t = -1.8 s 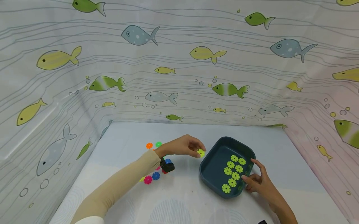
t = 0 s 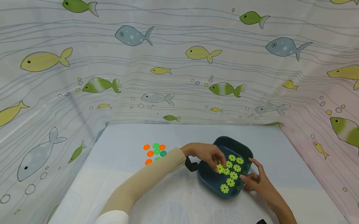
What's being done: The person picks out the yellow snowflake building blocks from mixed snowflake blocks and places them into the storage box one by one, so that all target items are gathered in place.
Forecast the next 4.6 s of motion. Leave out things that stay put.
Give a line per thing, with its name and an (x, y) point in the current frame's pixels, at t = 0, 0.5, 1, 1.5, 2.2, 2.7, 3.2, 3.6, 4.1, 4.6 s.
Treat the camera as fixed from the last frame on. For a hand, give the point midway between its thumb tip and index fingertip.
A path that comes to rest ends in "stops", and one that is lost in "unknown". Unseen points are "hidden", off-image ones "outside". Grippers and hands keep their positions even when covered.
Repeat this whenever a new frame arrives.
yellow snowflake block: (220, 169) (224, 172) (223, 175) (222, 177) stops
left hand: (219, 171) (223, 175) (222, 177) (221, 179) (221, 180) (219, 179) (219, 178) (221, 173) (218, 162) (201, 159)

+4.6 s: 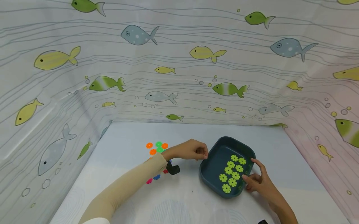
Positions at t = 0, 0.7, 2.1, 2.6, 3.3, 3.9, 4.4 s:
yellow snowflake block: (141, 176) (141, 176) (141, 176) (141, 178) (140, 175) (142, 172) (147, 169)
left hand: (204, 159) (181, 158) (144, 171) (139, 178) (139, 179) (140, 174) (145, 171)

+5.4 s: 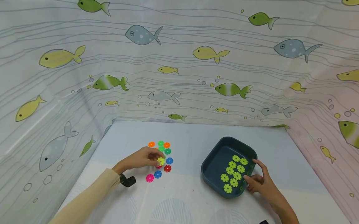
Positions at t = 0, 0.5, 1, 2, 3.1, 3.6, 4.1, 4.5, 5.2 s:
yellow snowflake block: (161, 161) (167, 159) (173, 157) (188, 155) (206, 156) (215, 158) (220, 162) (225, 164) (224, 175)
left hand: (158, 162) (164, 159) (170, 158) (186, 155) (204, 156) (213, 159) (218, 162) (224, 164) (224, 175)

